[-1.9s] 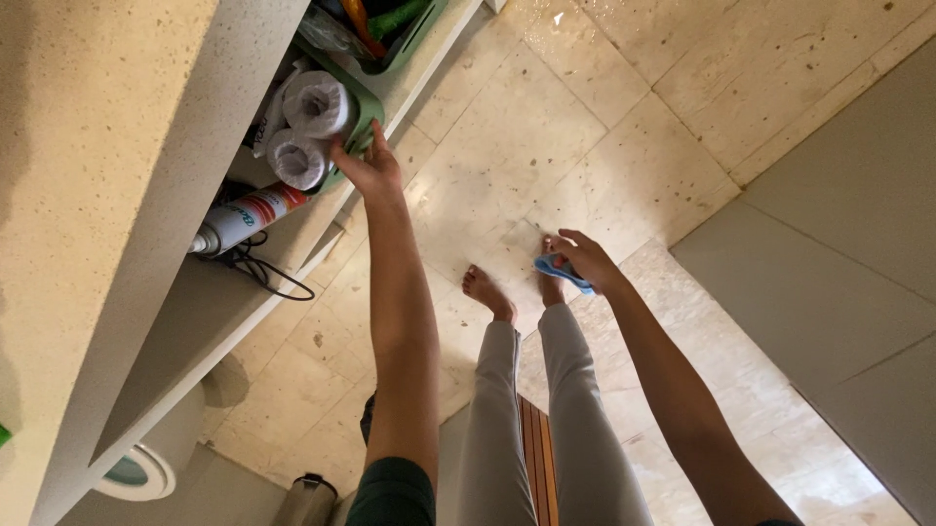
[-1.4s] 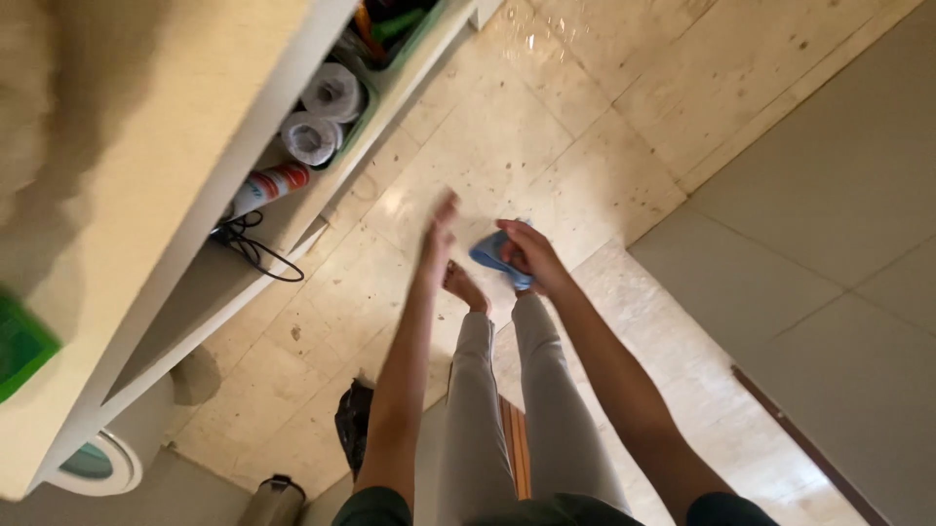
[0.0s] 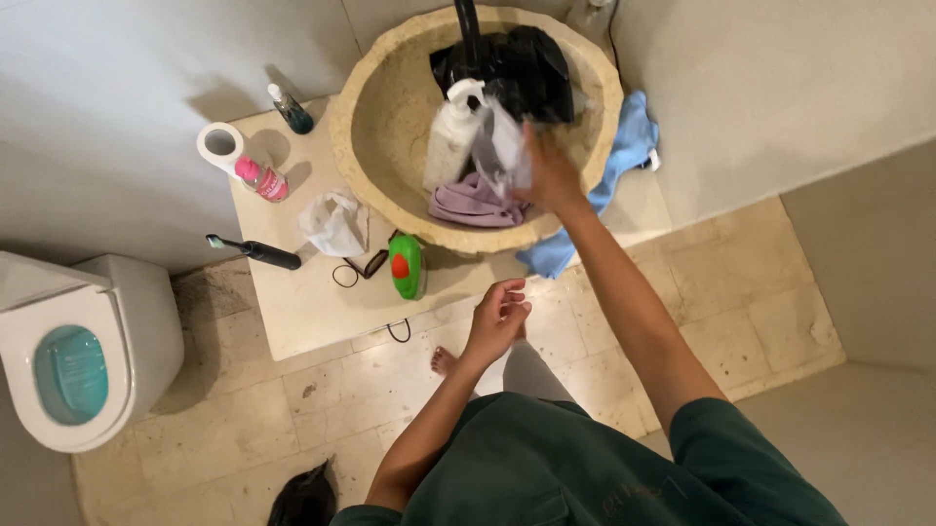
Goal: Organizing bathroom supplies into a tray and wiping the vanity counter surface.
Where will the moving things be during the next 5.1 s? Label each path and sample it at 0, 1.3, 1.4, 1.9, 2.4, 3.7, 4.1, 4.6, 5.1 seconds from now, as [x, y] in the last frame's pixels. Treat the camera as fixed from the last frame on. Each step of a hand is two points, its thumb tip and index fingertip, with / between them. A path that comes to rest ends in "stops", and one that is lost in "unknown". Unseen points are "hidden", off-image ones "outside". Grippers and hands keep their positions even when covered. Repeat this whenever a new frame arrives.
crumpled white tissue: [500, 149] [415, 177] [415, 170] [334, 142] [373, 123] outside outside outside outside
crumpled white tissue: [333, 224] [333, 224] [341, 216] [211, 146] hidden hidden hidden hidden hidden
toilet paper roll: [222, 148] [222, 148] [222, 148] [222, 148] [240, 144] outside outside outside outside
left hand: [526, 305]/[521, 283] [357, 244]/[330, 217] [349, 245]/[337, 228] [280, 168]/[284, 151] [252, 176]/[235, 146] outside outside outside outside
right hand: [512, 191]/[530, 124] [428, 201]/[430, 154] [429, 187]/[428, 145] [315, 196]/[310, 152] [373, 156]/[378, 128] outside outside outside outside

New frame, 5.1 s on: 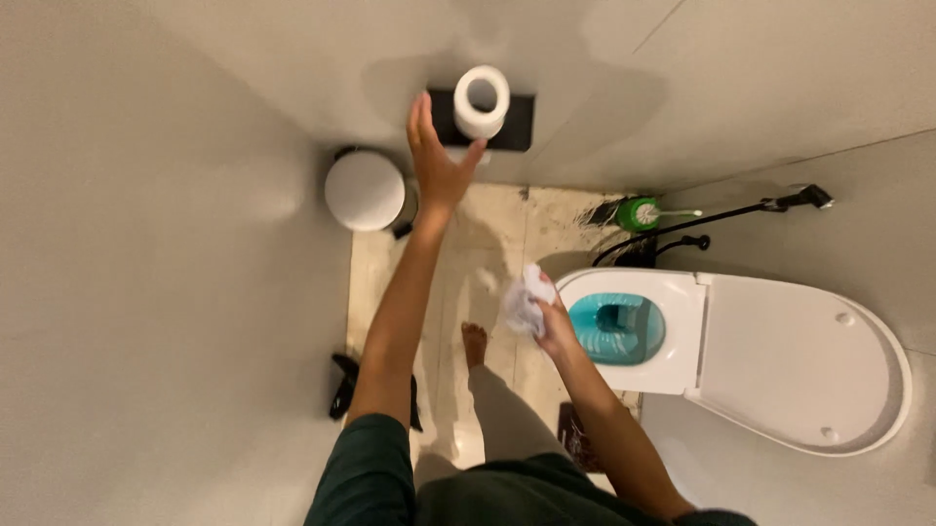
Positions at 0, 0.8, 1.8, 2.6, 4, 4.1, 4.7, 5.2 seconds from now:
crumpled white tissue: [526, 301] [395, 477] [436, 431] [387, 424] hidden hidden hidden hidden
black plastic trash bag: [348, 387] [348, 387] [366, 393] [382, 429] [372, 461] stops
left hand: [486, 148]/[429, 101] [380, 457]/[378, 447] [359, 393]/[357, 387] [366, 482]/[375, 469] outside outside outside outside
right hand: [528, 293]/[532, 274] [390, 493]/[378, 457] [439, 438]/[441, 422] [384, 446]/[391, 418] outside outside outside outside

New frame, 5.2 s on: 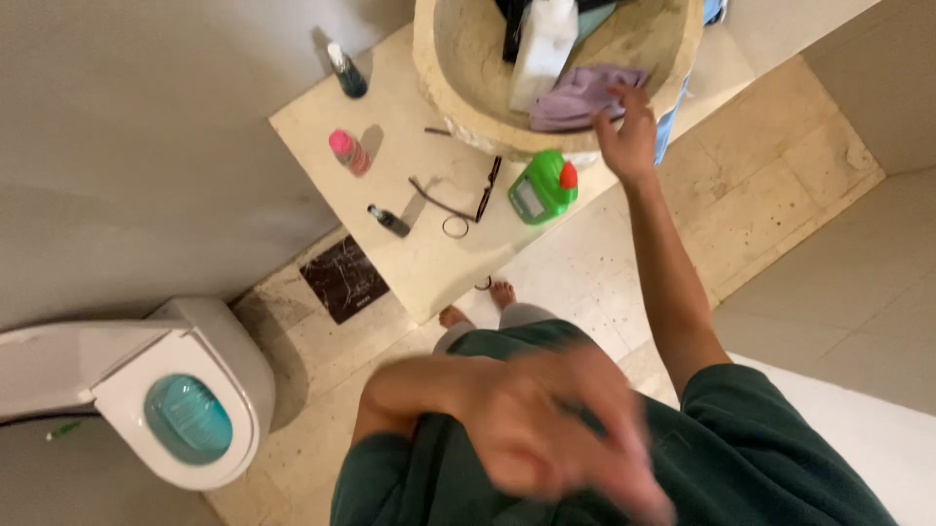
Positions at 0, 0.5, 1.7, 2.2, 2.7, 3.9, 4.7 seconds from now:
white pump bottle: [544, 50] [544, 50] [560, 249] [425, 283] stops
brown sunglasses: [477, 190] [477, 190] [477, 190] [466, 193] [464, 184] [506, 234] [514, 32]
left hand: [553, 444]/[619, 449] [757, 466]/[804, 470] [563, 296]/[478, 276] [454, 286]/[400, 277] [457, 324]/[424, 318] [463, 275]/[422, 232] [444, 92]/[443, 52]
right hand: [600, 111]/[609, 87] [564, 66]/[614, 17] [571, 279]/[529, 199] [462, 224]/[450, 212] [449, 218]/[450, 207] [565, 182]/[545, 159] outside

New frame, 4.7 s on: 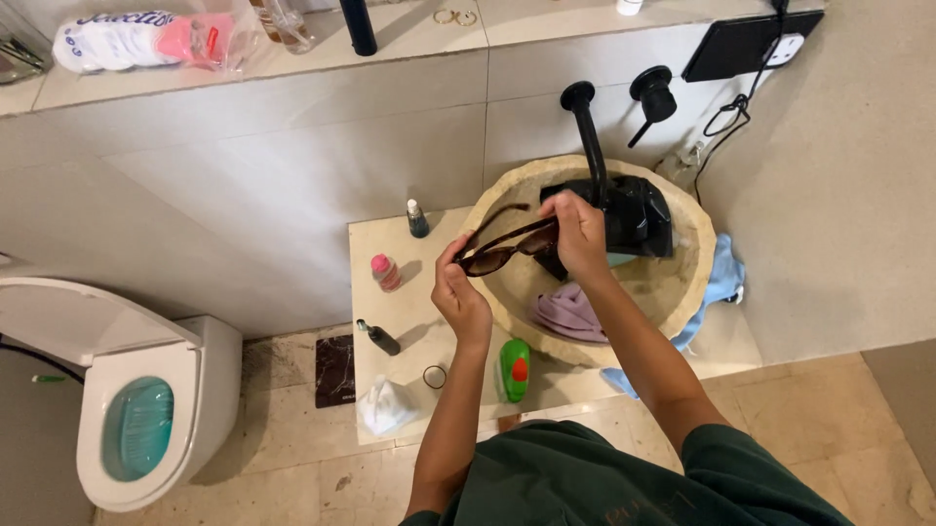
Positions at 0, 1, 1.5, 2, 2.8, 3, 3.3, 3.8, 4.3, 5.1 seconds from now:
white pump bottle: [386, 408] [386, 408] [386, 408] [386, 408] [386, 408] [386, 408] [386, 408] [386, 408] [399, 409] [431, 476]
brown sunglasses: [507, 248] [522, 31] hidden hidden hidden hidden hidden hidden hidden hidden
green toilet cleaner bottle: [515, 370] [515, 370] [515, 370] [520, 373] [614, 415] [728, 370] [764, 315] stops
black hair tie: [434, 377] [434, 377] [434, 377] [434, 377] [434, 377] [434, 377] [434, 377] [434, 377] [434, 377] [512, 351]
left hand: [444, 265]/[459, 240] [455, 253]/[457, 242] [474, 291]/[470, 275] [538, 401]/[502, 337] [564, 427]/[563, 393] [580, 418]/[581, 396] [627, 385]/[630, 368] [523, 386]/[480, 392] [410, 403]/[397, 376] [440, 415]/[426, 418]
right hand: [564, 193]/[540, 213] outside unknown

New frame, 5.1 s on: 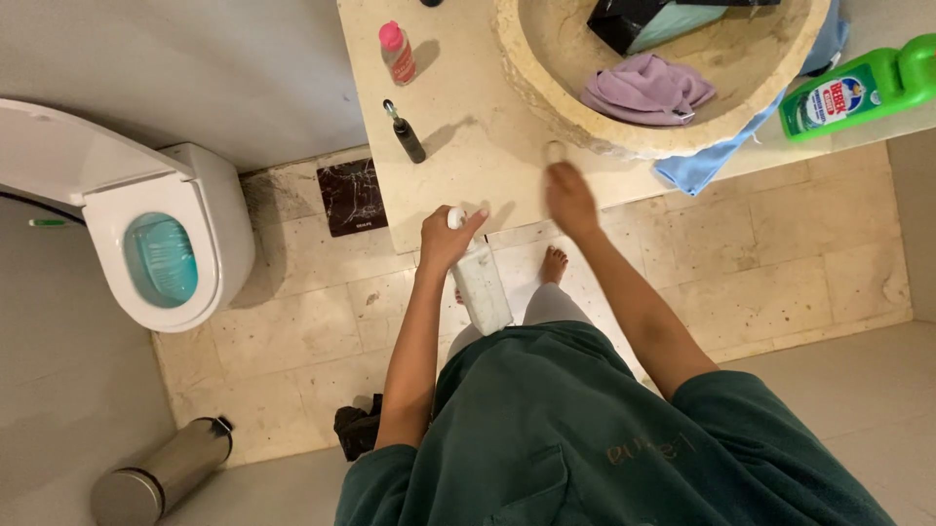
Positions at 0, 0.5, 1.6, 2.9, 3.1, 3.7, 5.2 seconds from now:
blue cleaning cloth: [717, 158] [717, 158] [760, 143] [710, 173] [535, 181] [491, 169] [481, 95]
white pump bottle: [478, 278] [478, 276] [683, 210] [821, 98] stops
black hair tie: [554, 152] [587, 155] hidden hidden hidden hidden hidden
black electric toothbrush: [407, 136] [407, 136] [407, 136] [407, 136] [407, 136] [411, 139] [395, 97]
left hand: [489, 216]/[470, 223] [487, 209]/[463, 219] [722, 179]/[725, 167] [703, 173]/[706, 142] [480, 225]/[477, 213] [431, 139]/[403, 118] [417, 104]/[411, 78]
right hand: [550, 184]/[548, 168] [585, 185]/[583, 170] [769, 163]/[757, 161] [642, 238]/[636, 245] [511, 202]/[501, 169] [474, 177]/[481, 143] [464, 105]/[464, 80]

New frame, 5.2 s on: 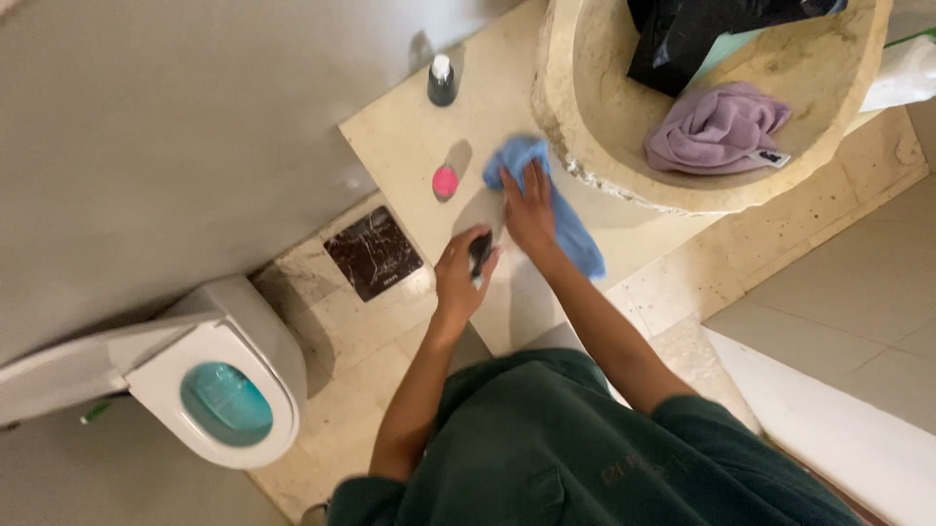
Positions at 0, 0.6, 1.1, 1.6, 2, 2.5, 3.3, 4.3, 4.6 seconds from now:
blue cleaning cloth: [541, 197] [505, 66] [510, 50] [606, 237] [569, 262] [549, 297] [499, 166] [522, 59] [520, 33]
black electric toothbrush: [478, 256] [432, 297] [445, 304] [516, 279] [504, 266] [571, 216] [603, 213] stops
small pink bottle: [445, 183] [445, 183] [445, 183] [445, 183] [445, 183] [445, 183] [445, 183] [449, 122] [459, 115]
left hand: [500, 251]/[486, 230] [453, 292]/[437, 275] [465, 302]/[450, 285] [533, 278]/[521, 260] [521, 261]/[510, 244] [579, 221]/[572, 201] [596, 231]/[588, 186] [465, 137]/[451, 110] [475, 130]/[458, 102]
right hand: [507, 194]/[501, 171] [490, 87]/[491, 64] [482, 44]/[512, 12] [575, 217]/[577, 193] [568, 264]/[573, 252] [501, 301]/[514, 276] [479, 218]/[487, 189] [518, 16]/outside [499, 45]/[521, 8]

